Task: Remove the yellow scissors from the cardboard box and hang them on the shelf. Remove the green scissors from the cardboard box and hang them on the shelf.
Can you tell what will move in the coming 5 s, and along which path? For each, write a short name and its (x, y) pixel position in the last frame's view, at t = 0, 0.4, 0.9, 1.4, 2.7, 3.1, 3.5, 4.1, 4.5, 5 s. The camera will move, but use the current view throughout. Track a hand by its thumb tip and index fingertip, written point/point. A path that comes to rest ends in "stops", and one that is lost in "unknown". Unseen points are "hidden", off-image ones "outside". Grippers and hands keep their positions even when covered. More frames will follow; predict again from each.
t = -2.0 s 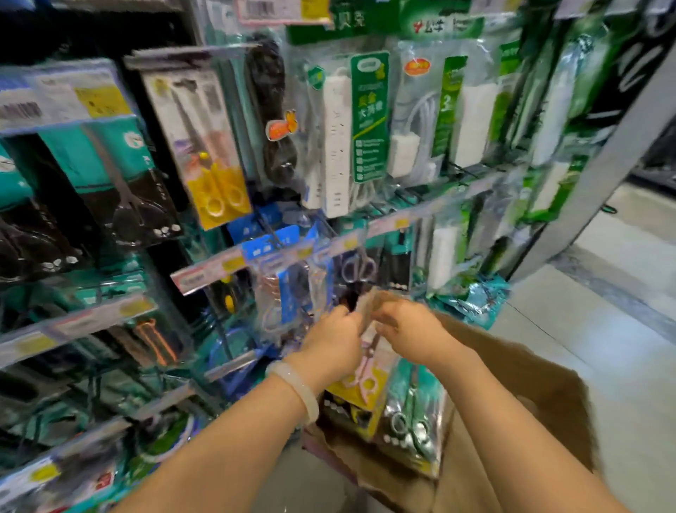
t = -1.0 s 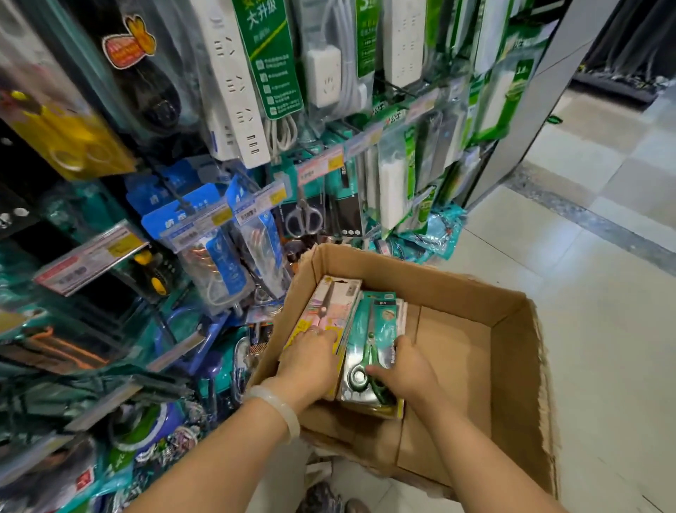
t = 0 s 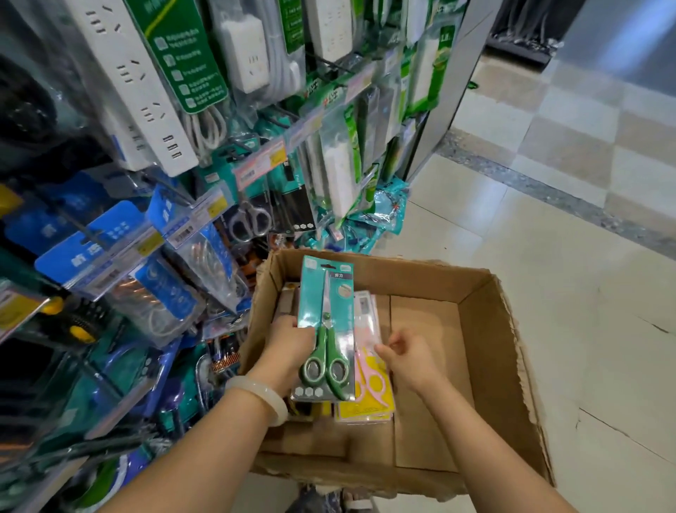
green scissors on teal card: (325, 330) (298, 333) (301, 324) (98, 391) outside outside outside outside outside outside
pink scissors on white-yellow card: (367, 358) (358, 357) (369, 322) (220, 328) outside outside hidden hidden hidden hidden
left hand: (311, 333)/(319, 331) (281, 332)/(286, 329) (285, 330)/(291, 325) (91, 408)/(115, 400) outside outside outside outside outside (145, 279)/(137, 232)
right hand: (373, 343)/(387, 346) (360, 360)/(378, 355) (379, 336)/(382, 330) (255, 321)/(246, 312) outside outside outside outside outside (178, 258)/(170, 237)

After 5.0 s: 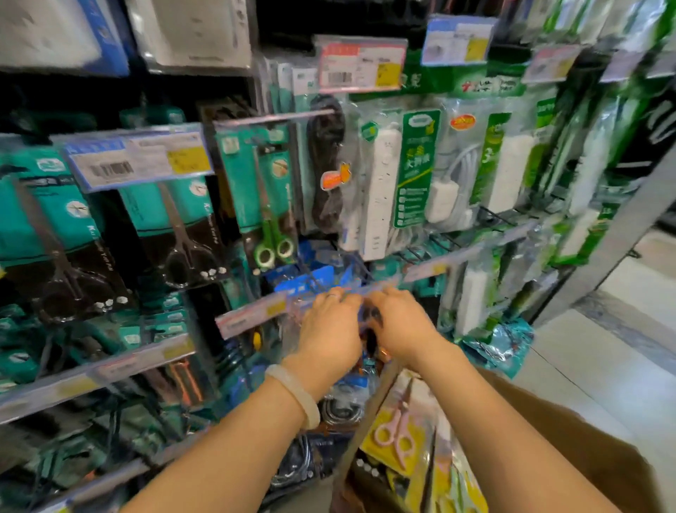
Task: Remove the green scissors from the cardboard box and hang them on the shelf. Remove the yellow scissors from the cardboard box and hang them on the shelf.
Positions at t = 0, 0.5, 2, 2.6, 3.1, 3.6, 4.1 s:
mint scissors on white-yellow card: (454, 471) (454, 471) (458, 438) (426, 418) (415, 419) (354, 381) (211, 305)
mint scissors on white-yellow card: hidden hidden outside (463, 481) (483, 471) (442, 380) (274, 289)
left hand: (353, 320)/(356, 290) (440, 440)/(438, 418) (459, 423)/(466, 432) (430, 403)/(437, 410) (419, 416)/(425, 420) (352, 399)/(367, 401) (175, 326)/(189, 326)
right hand: (369, 315)/(366, 300) (469, 453)/(467, 439) (496, 468)/(501, 475) (463, 487)/(483, 491) (486, 486)/(487, 485) (444, 392)/(442, 387) (299, 298)/(296, 295)

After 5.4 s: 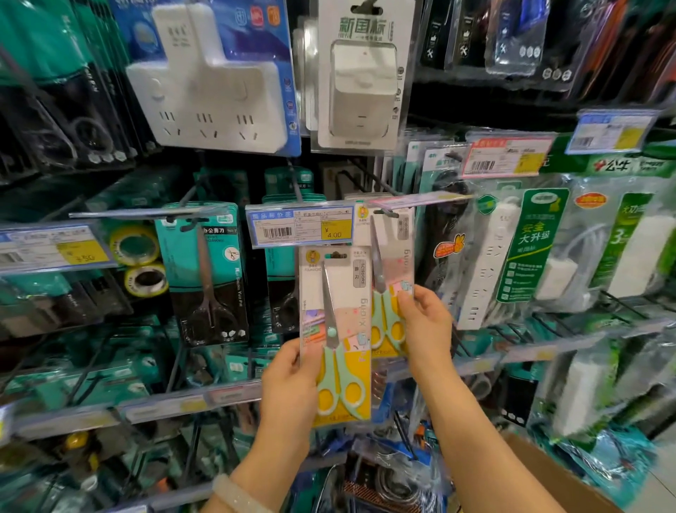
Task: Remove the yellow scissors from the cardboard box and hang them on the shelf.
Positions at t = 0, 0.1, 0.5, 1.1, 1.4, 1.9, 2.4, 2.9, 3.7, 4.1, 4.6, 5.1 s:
mint scissors on white-yellow card: (335, 334) (335, 334) (372, 332) (391, 294) (390, 291) (390, 291) (384, 290) (386, 286) (371, 264) stops
mint scissors on white-yellow card: (387, 281) (385, 276) (379, 227) hidden hidden hidden hidden hidden hidden hidden hidden hidden
left hand: (317, 339)/(330, 342) (317, 338)/(331, 339) (354, 336)/(366, 336) (368, 300)/(379, 294) (367, 298)/(372, 299) (367, 297)/(376, 300) (361, 291)/(372, 300) (360, 285)/(371, 299) (379, 360)/(373, 303) (410, 376)/(405, 351) (431, 378)/(422, 341) outside
right hand: (398, 290)/(396, 287) (393, 281)/(389, 284) (386, 329)/(387, 318) (404, 291)/(404, 278) (402, 290)/(403, 277) (400, 289)/(398, 274) (398, 285)/(393, 271) (400, 278)/(393, 268) (390, 329)/(390, 311) (442, 427)/(440, 411) (473, 448)/(471, 432) outside

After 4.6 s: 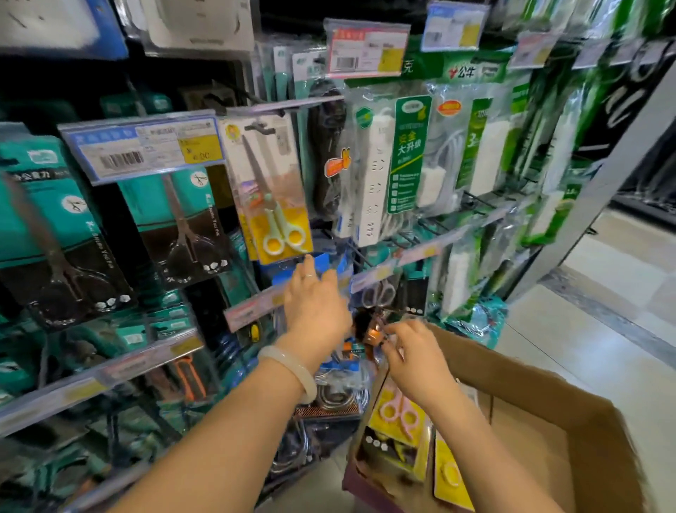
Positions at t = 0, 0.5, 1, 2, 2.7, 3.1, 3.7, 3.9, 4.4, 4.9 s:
yellow scissors on white-yellow card: (452, 460) (452, 460) (460, 437) (435, 399) (406, 416) (423, 408) (337, 329) (285, 302) (223, 281) (238, 270)
red scissors on teal card: hidden hidden hidden (481, 446) (460, 441) (498, 420) (410, 319) (358, 288) (286, 235) (295, 218)
left hand: (342, 291)/(329, 261) (441, 431)/(440, 401) (458, 473)/(454, 461) (438, 385)/(439, 394) (407, 403)/(413, 409) (420, 399)/(429, 405) (320, 328)/(332, 344) (259, 308)/(273, 318) (187, 288)/(201, 294) (206, 276)/(222, 278)
right hand: (384, 337)/(382, 326) (467, 432)/(468, 422) (470, 473)/(476, 452) (490, 422)/(488, 426) (459, 435)/(462, 435) (501, 418)/(502, 428) (413, 313)/(409, 325) (368, 283)/(367, 280) (305, 227)/(299, 217) (312, 211)/(309, 202)

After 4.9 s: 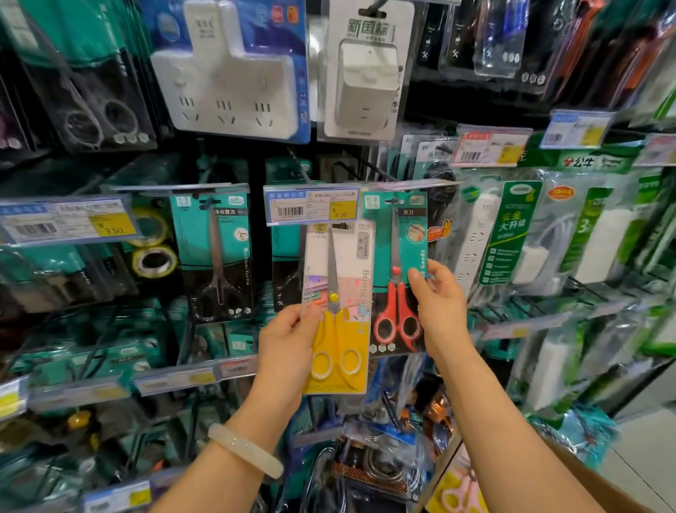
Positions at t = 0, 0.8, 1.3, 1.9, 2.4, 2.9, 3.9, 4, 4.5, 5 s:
yellow scissors on white-yellow card: (337, 307) (364, 302) (349, 301) (382, 297) (398, 274) (397, 271) (388, 252) (385, 252) (374, 243) (367, 246)
red scissors on teal card: (396, 272) (386, 218) (386, 218) (386, 218) hidden hidden hidden hidden hidden hidden
left hand: (316, 306)/(330, 311) (342, 301)/(358, 307) (331, 301)/(346, 309) (363, 300)/(377, 305) (376, 275)/(384, 275) (375, 273)/(376, 281) (373, 257)/(354, 252) (365, 256)/(340, 248) (365, 274)/(358, 241) (422, 336)/(420, 306)
right hand: (410, 269)/(410, 261) (393, 277)/(409, 260) (395, 290)/(388, 283) (396, 293)/(399, 278) (414, 268)/(416, 250) (413, 265)/(414, 244) (393, 261)/(404, 248) (385, 267)/(407, 243) (368, 258)/(382, 215) (438, 333)/(434, 318)

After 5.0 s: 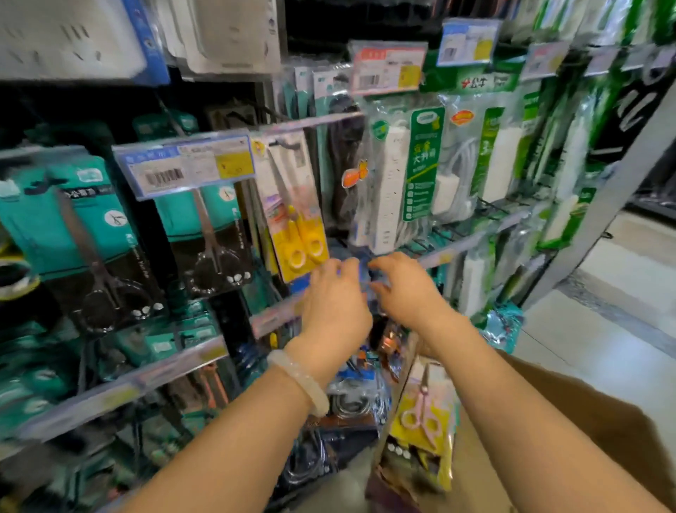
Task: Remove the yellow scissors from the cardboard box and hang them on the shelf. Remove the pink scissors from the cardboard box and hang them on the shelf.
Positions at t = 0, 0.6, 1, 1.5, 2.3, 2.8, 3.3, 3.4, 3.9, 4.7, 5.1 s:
pink scissors on white-yellow card: (425, 407) (425, 407) (435, 402) (449, 412) (375, 394) (384, 389) (399, 332) (386, 319) (272, 295) (263, 287) (266, 291)
yellow scissors on teal card: hidden hidden hidden (448, 481) (434, 418) (440, 410) (457, 331) (445, 315) (331, 257) (312, 221) (318, 225)
left hand: (359, 288)/(352, 259) (432, 441)/(437, 429) (425, 440)/(431, 424) (444, 407)/(426, 395) (372, 389)/(375, 390) (376, 374)/(381, 378) (384, 333)/(396, 338) (372, 319)/(383, 325) (252, 297)/(270, 291) (245, 291)/(258, 288) (248, 295)/(261, 290)
right hand: (375, 281)/(368, 267) (456, 432)/(456, 423) (431, 421)/(446, 413) (457, 439)/(464, 434) (430, 424)/(451, 419) (445, 424)/(453, 422) (468, 351)/(466, 341) (458, 335)/(457, 325) (353, 267)/(349, 265) (329, 229)/(324, 229) (338, 229)/(332, 227)

